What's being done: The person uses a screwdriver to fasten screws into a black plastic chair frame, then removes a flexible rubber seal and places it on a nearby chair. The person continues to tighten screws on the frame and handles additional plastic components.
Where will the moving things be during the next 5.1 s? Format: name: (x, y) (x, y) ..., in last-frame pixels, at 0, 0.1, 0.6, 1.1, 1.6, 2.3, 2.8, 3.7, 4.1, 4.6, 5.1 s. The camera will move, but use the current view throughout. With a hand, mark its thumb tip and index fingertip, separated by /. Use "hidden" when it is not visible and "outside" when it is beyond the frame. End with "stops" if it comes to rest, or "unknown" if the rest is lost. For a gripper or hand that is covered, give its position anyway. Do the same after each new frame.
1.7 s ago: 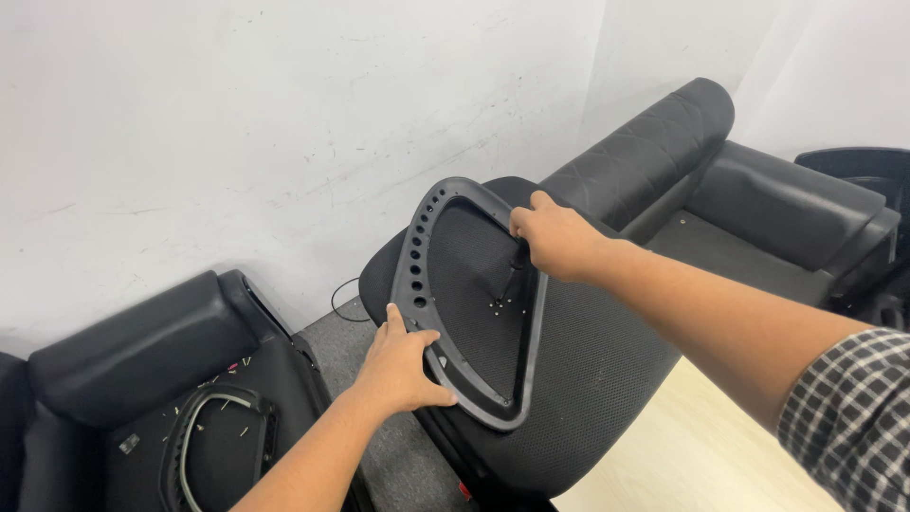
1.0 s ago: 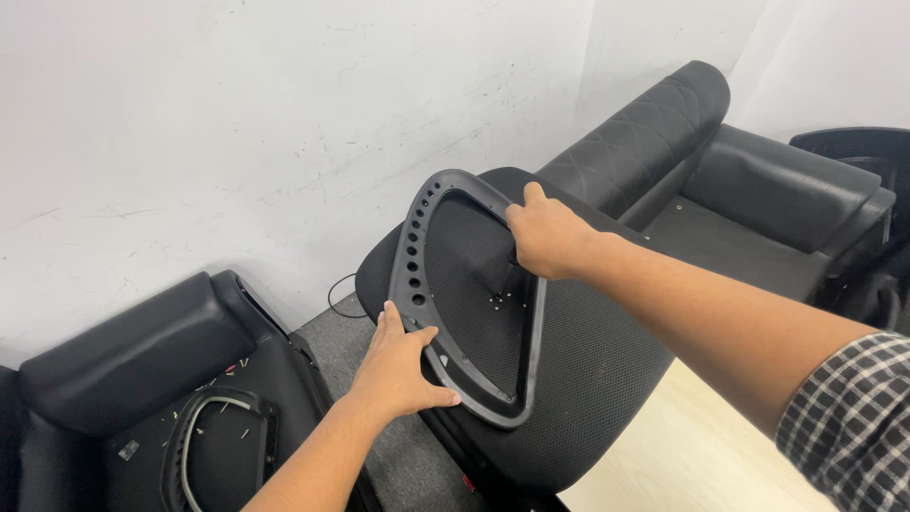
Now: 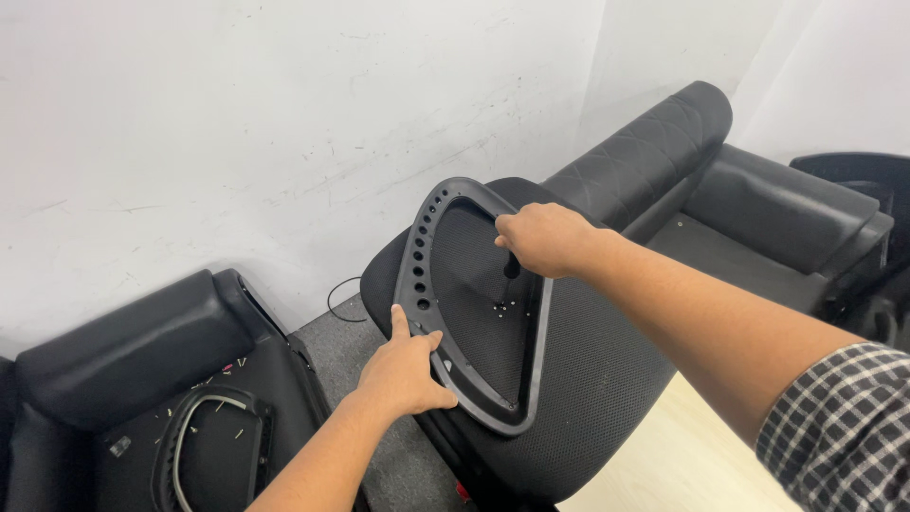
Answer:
black plastic armrest frame with holes: (473, 304) (471, 307) (477, 305) (471, 304) (471, 304) (472, 300) (472, 302) (471, 296) (479, 297) (475, 281) (452, 243)
black-handled screwdriver: (512, 265) (510, 266) (509, 268) (517, 272) (516, 264) (537, 320) (572, 309) (579, 293) stops
left hand: (442, 407)/(433, 333) (444, 409)/(432, 334) (464, 406)/(437, 337) (456, 411)/(435, 335) (472, 380)/(431, 332) (458, 382)/(437, 327) (435, 368)/(409, 319) (451, 355)/(455, 352) (441, 346)/(461, 346) (410, 324)/(466, 321) (437, 274)/(450, 266)
right hand: (506, 244)/(521, 244) (532, 250)/(516, 243) (527, 245)/(520, 233) (540, 252)/(527, 243) (519, 257)/(534, 251) (555, 351)/(559, 341) (571, 332)/(575, 331) (462, 421)/(470, 371) (484, 406)/(464, 358) (492, 393)/(470, 339) (485, 355)/(477, 296)

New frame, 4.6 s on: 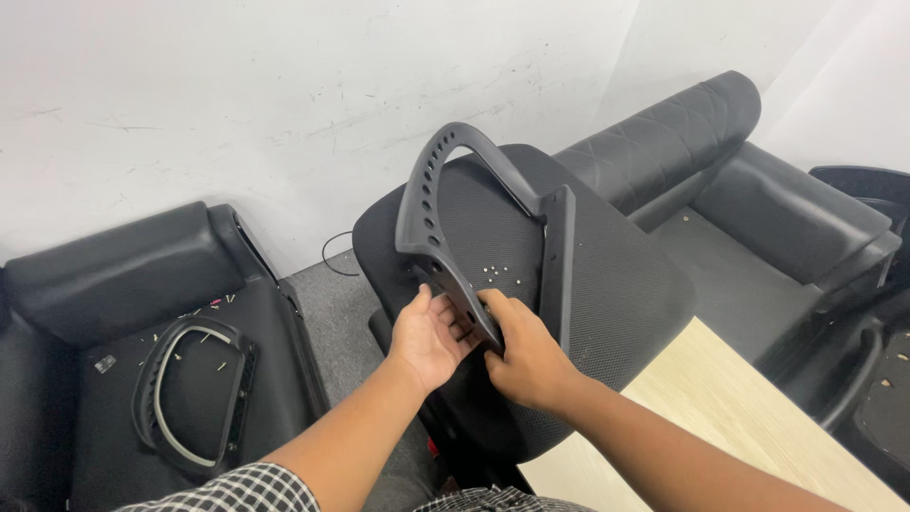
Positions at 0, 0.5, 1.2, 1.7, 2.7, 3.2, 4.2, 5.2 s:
black plastic armrest frame with holes: (483, 245) (467, 201) (485, 223) (487, 248) stops
grey flexible seal strip: hidden hidden (491, 132) (508, 172) (510, 184) (517, 189) (520, 180) (514, 181)
left hand: (414, 279)/(469, 283) (447, 231)/(460, 225) (524, 276)/(516, 265) (522, 329)/(494, 329) (502, 359)/(474, 334) (511, 324)/(492, 344) (535, 335)/(507, 340) (526, 333)/(505, 344)
right hand: (489, 354)/(473, 300) (488, 315)/(485, 256) (546, 290)/(531, 265) (539, 304)/(511, 316) (522, 321)/(528, 358) (531, 329)/(532, 377) (516, 286)/(512, 273) (535, 254)/(520, 250)

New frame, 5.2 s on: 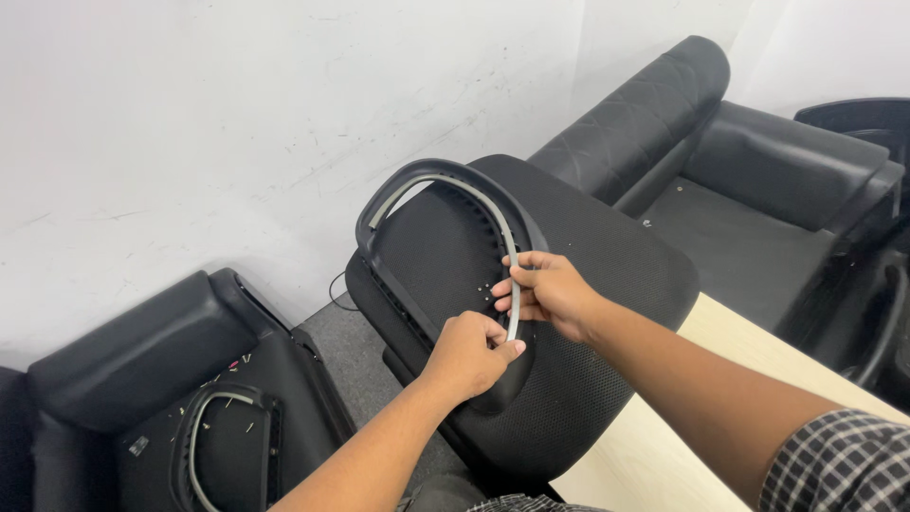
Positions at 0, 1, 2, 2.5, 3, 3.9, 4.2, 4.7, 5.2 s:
grey flexible seal strip: (481, 199) (482, 186) (470, 177) (462, 193) (401, 189) (300, 263) (248, 295) (205, 427) (209, 435)
left hand: (521, 348)/(503, 363) (479, 309)/(475, 317) (383, 260)/(377, 271) (376, 285)/(379, 280) (316, 308)/(320, 304) (241, 409)/(241, 401) (174, 439)/(177, 431) (129, 454)/(137, 473) (230, 363)/(241, 380)
right hand: (517, 266)/(503, 264) (530, 255)/(521, 254) (539, 258)/(524, 264) (554, 269)/(532, 278) (539, 279)/(526, 275) (420, 286)/(416, 278) (347, 298)/(349, 290) (290, 315)/(294, 300) (369, 276)/(370, 275)

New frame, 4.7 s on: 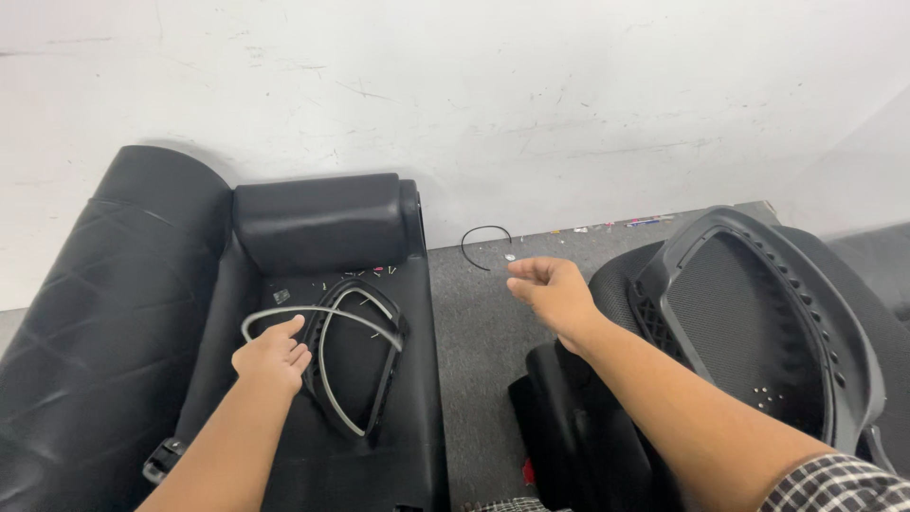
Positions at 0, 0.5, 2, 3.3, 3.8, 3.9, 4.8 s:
black plastic armrest frame with holes: (754, 348) (754, 348) (757, 369) (769, 383) (757, 373) (760, 372) (752, 383)
black-handled screwdriver: hidden hidden (831, 428) (829, 389) (818, 382) (816, 385) (834, 455)
left hand: (298, 318)/(290, 334) (423, 292)/(412, 306) outside/(736, 444) outside/(726, 484) outside/(724, 482) outside/(731, 472) outside/(732, 451)
right hand: (512, 284)/(511, 268) (614, 292)/(608, 288) (808, 483)/(803, 455) (832, 447)/(816, 379) (822, 445)/(805, 381) (818, 445)/(804, 385) outside/(814, 500)

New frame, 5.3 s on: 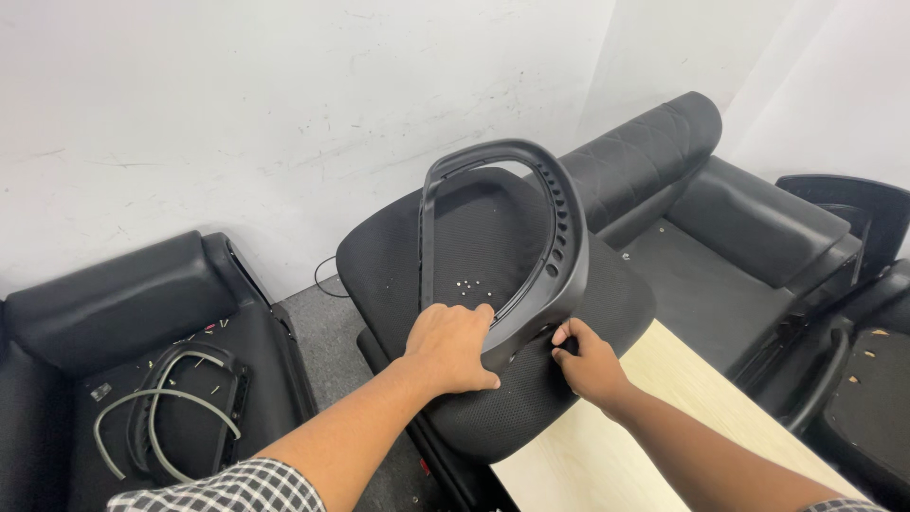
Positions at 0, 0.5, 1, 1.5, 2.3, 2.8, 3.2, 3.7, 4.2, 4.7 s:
black plastic armrest frame with holes: (500, 252) (486, 279) (488, 278) (495, 274) (494, 278) (491, 277) (494, 275) (503, 276) (501, 277) (494, 270)
black-handled screwdriver: (566, 341) (583, 328) (580, 317) (548, 272) (511, 282) (512, 286) (507, 291) (524, 284) (517, 292) (511, 293)
left hand: (494, 387)/(477, 336) (484, 393)/(458, 348) (485, 397)/(459, 354) (504, 391)/(472, 345) (479, 361)/(415, 291) (460, 374)/(404, 297) (466, 370)/(406, 296) (498, 396)/(433, 299) (484, 406)/(453, 365) (509, 413)/(467, 393)
right hand: (559, 353)/(561, 348) (574, 359)/(581, 351) (570, 335)/(565, 324) (540, 307)/(539, 296) (517, 319)/(516, 307) (517, 322)/(514, 316) (508, 325)/(504, 320) (521, 315)/(521, 303) (518, 328)/(515, 320) (515, 329)/(511, 319)

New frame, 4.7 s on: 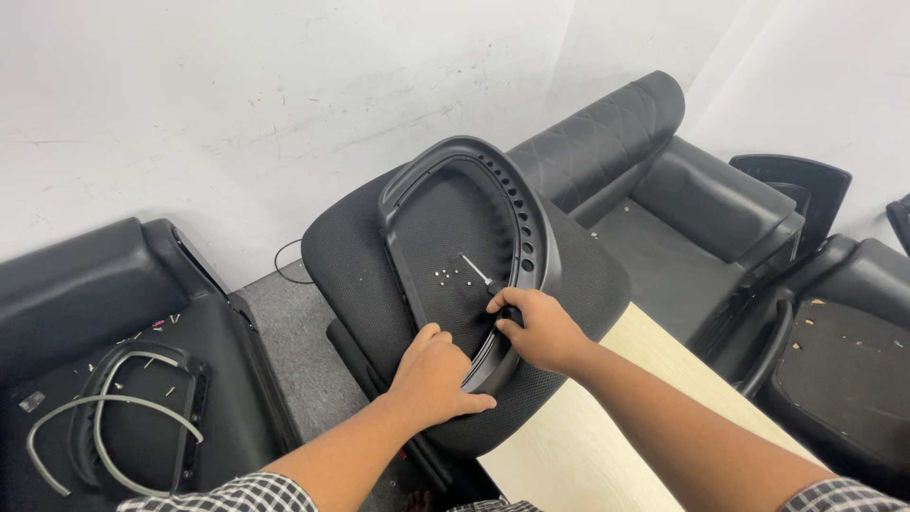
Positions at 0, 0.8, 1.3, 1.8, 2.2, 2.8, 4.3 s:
black-handled screwdriver: (492, 287) (490, 286) (491, 281) (482, 269) (379, 249) (259, 278) (243, 319)
black armrest frame with grey trim: (139, 421) (139, 421) (139, 421) (139, 421) (139, 421) (139, 421) (137, 379)
left hand: (492, 409)/(448, 391) (499, 392)/(476, 335) (489, 402)/(472, 349) (484, 380)/(462, 319) (385, 315)/(363, 276) (246, 320)/(223, 306) (169, 410)/(165, 404)
right hand: (497, 324)/(492, 313) (501, 332)/(494, 321) (501, 330)/(494, 316) (487, 308)/(483, 296) (394, 285)/(390, 275) (273, 304)/(272, 296) (248, 337)/(248, 332)

